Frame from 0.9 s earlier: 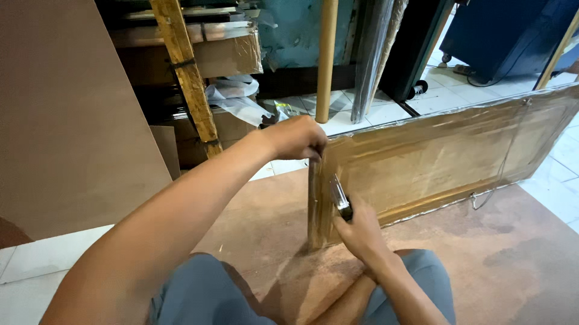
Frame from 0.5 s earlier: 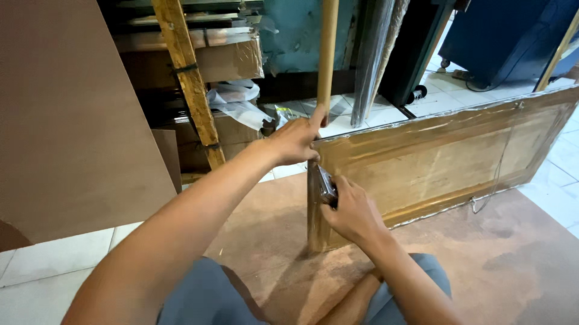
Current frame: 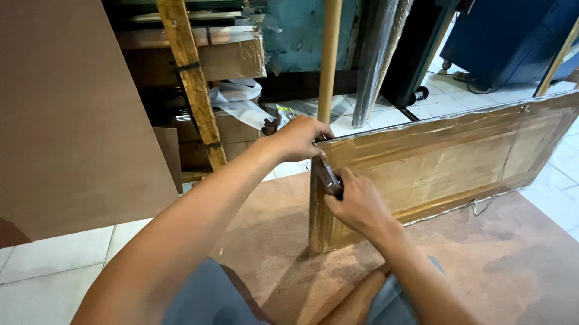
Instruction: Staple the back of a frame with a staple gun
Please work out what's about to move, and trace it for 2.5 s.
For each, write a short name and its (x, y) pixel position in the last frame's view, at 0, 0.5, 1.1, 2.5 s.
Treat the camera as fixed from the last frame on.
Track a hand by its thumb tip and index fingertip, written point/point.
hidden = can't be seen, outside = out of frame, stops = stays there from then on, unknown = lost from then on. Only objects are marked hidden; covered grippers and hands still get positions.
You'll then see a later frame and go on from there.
large wooden picture frame: (443, 169) (445, 171) (438, 172) (440, 181)
metal staple gun: (329, 178) (332, 177) (327, 262) (344, 262)
left hand: (325, 155)/(333, 140) (325, 157)/(332, 142) (337, 156)/(331, 147) (327, 177)/(335, 167)
right hand: (331, 196)/(336, 181) (329, 193)/(339, 177) (331, 280)/(331, 253) (387, 217)/(385, 219)

